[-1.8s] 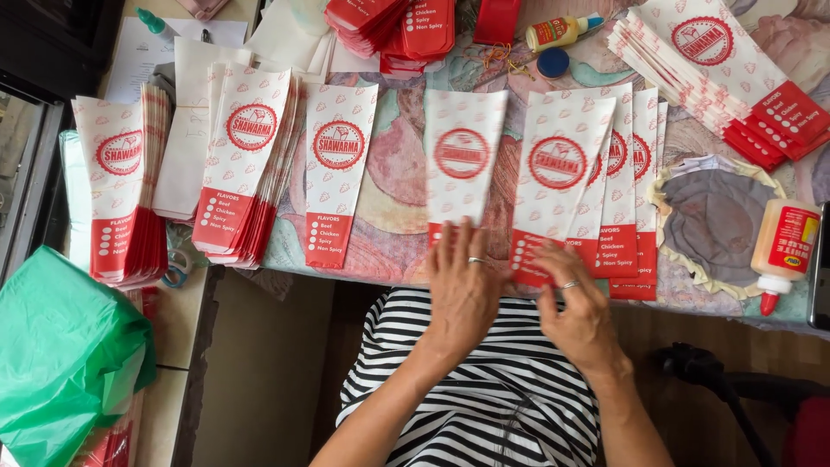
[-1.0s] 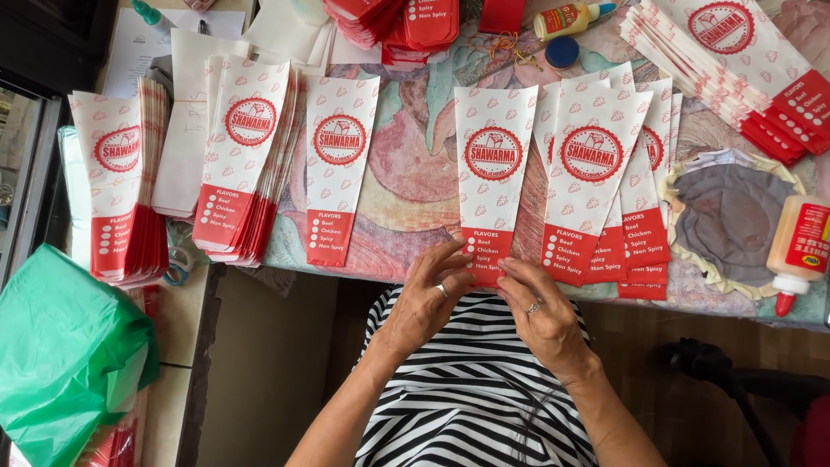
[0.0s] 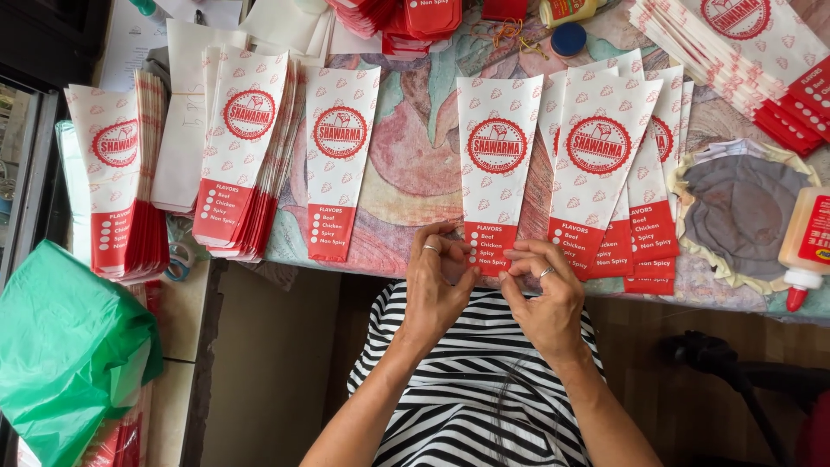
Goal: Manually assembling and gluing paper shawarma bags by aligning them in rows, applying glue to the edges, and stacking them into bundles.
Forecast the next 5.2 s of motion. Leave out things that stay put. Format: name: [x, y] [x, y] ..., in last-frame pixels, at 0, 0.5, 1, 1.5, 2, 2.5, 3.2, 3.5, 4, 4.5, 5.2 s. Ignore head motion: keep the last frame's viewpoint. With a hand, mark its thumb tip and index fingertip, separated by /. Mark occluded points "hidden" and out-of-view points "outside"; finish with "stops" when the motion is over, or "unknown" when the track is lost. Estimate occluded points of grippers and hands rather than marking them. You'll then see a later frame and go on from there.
red and white shawarma paper bag: [495, 175] [496, 175] [496, 176] [493, 175] [557, 181] [624, 183] [624, 183] [624, 183] [624, 183] [624, 183] [626, 176]
red and white shawarma paper bag: [338, 163] [338, 163] [338, 163] [338, 163] [475, 173] [496, 173] stops
left hand: [478, 269]/[466, 262] [462, 258]/[471, 248] [467, 261]/[458, 245] [410, 239]/[400, 219] [531, 267]/[498, 219] [466, 284]/[473, 253] [463, 273]/[467, 273] [471, 269]/[462, 270] [466, 267]/[460, 260] [466, 265]/[459, 254] [481, 236]/[465, 211]
right hand: [503, 270]/[510, 274] [505, 267]/[508, 262] [488, 266]/[507, 262] [505, 270]/[501, 260] [547, 278]/[535, 247] [485, 289]/[482, 267] [496, 278]/[499, 276] [496, 271]/[504, 274] [499, 270]/[502, 261] [494, 270]/[501, 261] [574, 236]/[612, 194]

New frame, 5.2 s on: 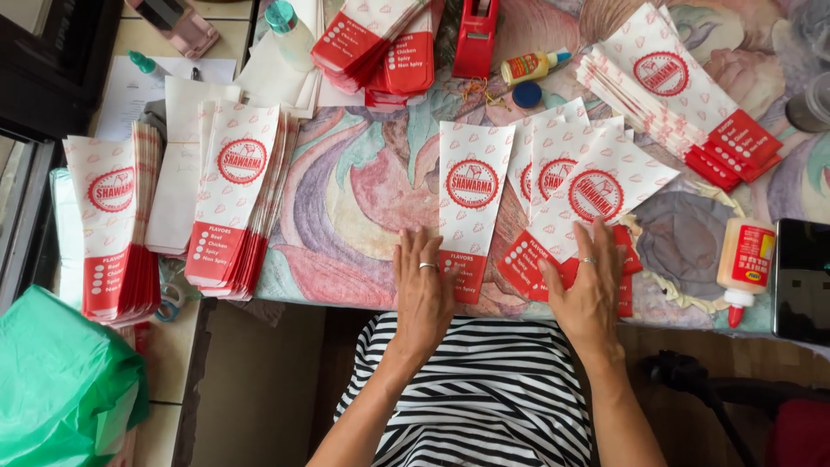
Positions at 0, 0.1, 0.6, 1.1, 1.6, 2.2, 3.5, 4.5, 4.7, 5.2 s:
red and white shawarma paper bag: [468, 211] [471, 211] [525, 210] [523, 221] [532, 231] [523, 230] [523, 230] [529, 220] [525, 220] [524, 208]
bundle of shawarma paper bags: [584, 221] [584, 215] [560, 206] [534, 208] [532, 219] [522, 221] [522, 221] [523, 213] [523, 215] [520, 205]
left hand: [460, 267]/[445, 244] [479, 258]/[456, 228] [544, 253]/[521, 212] [528, 250]/[499, 207] [573, 253]/[556, 211] [641, 240]/[648, 232] [635, 235]/[638, 225] [531, 236]/[493, 212] [520, 231]/[485, 207] [513, 230]/[483, 206]
right hand: [543, 265]/[572, 227] [545, 268]/[563, 223] [567, 236]/[608, 204] [541, 240]/[580, 204] [641, 248]/[664, 226] [656, 254]/[669, 246] [665, 272]/[674, 270] [545, 223]/[579, 192] [528, 222]/[558, 204] [524, 221]/[547, 179]

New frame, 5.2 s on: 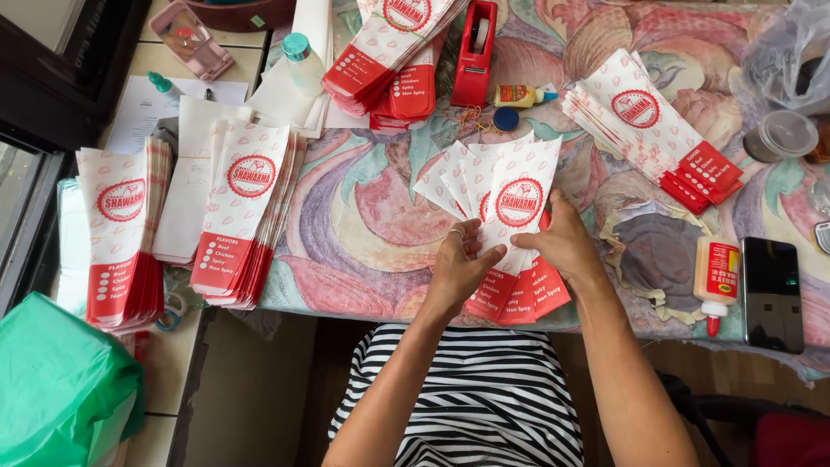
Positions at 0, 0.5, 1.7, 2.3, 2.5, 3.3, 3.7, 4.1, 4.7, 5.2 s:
bundle of shawarma paper bags: [508, 226] [487, 212] [500, 238] [498, 265] [498, 273] [492, 277] [492, 281] [481, 287] stops
left hand: [504, 246]/[475, 225] [455, 204]/[469, 205] [446, 233]/[428, 211] [436, 280]/[425, 237] [435, 286]/[425, 245] [423, 281]/[417, 239] [427, 286]/[423, 241] [433, 288]/[430, 244] stops
right hand: [514, 239]/[534, 200] [532, 237]/[527, 223] [542, 279]/[569, 264] [597, 278]/[609, 256] [609, 283]/[623, 252] [615, 298]/[619, 288] [640, 295]/[644, 262] [610, 293]/[604, 287] [583, 294]/[587, 290] [588, 278]/[587, 277]

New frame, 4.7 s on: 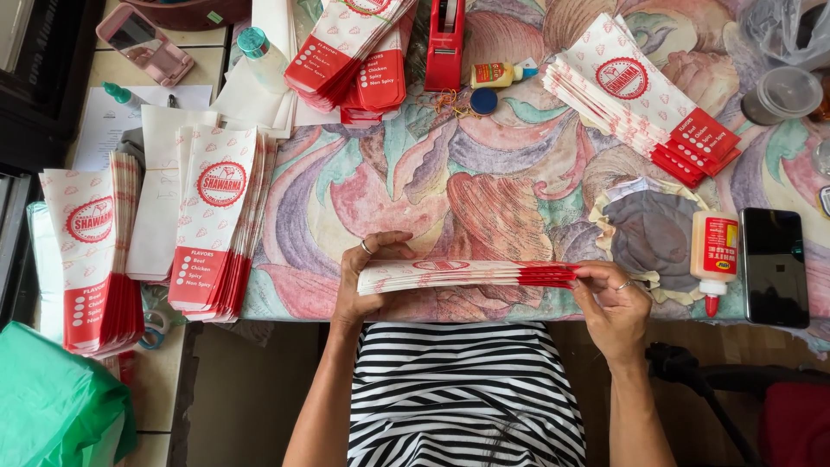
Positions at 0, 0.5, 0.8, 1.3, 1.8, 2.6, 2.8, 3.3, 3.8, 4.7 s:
bundle of shawarma paper bags: [467, 274] [467, 273] [466, 272] [465, 268] [464, 267] [466, 268] [470, 271] [512, 351] [534, 431] [502, 399]
left hand: [413, 287]/[413, 238] [414, 284]/[411, 238] [416, 283]/[412, 239] [411, 281]/[410, 236] [414, 277]/[410, 237] [412, 277]/[412, 248] [408, 276]/[414, 257] [424, 332]/[420, 267] [554, 411]/[539, 404] [509, 340]/[516, 335]
right hand: [573, 278]/[576, 273] [577, 262]/[575, 260] [573, 265]/[570, 260] [572, 271]/[572, 270] [566, 272]/[565, 266] [543, 282]/[560, 248] [549, 283]/[557, 268] [613, 355]/[635, 308] [556, 402]/[576, 378] [537, 343]/[534, 338]

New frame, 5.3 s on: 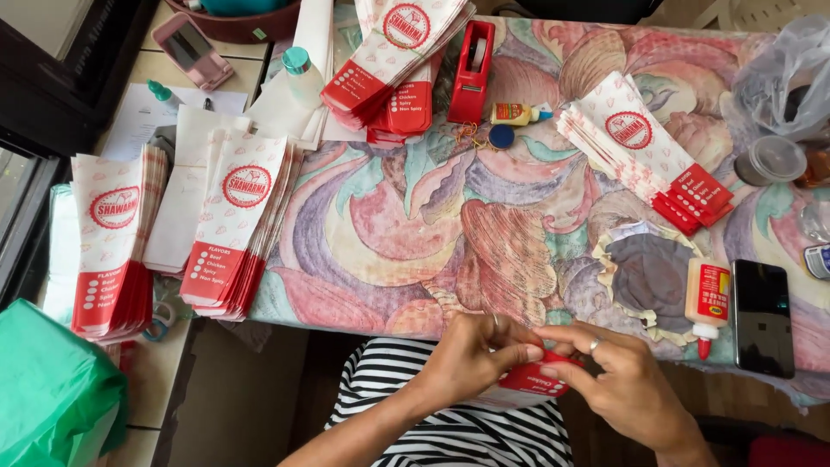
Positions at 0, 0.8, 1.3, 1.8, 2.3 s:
bundle of shawarma paper bags: [521, 383] [473, 278] [628, 144] [648, 144] [648, 144]
left hand: [542, 356]/[533, 341] [418, 287]/[418, 250] [442, 273]/[442, 248] [558, 291]/[568, 274] [612, 273]/[610, 273]
right hand: [548, 369]/[538, 328] [536, 306]/[541, 280] [692, 198]/[709, 187] [685, 216]/[710, 195] [631, 298]/[640, 288]

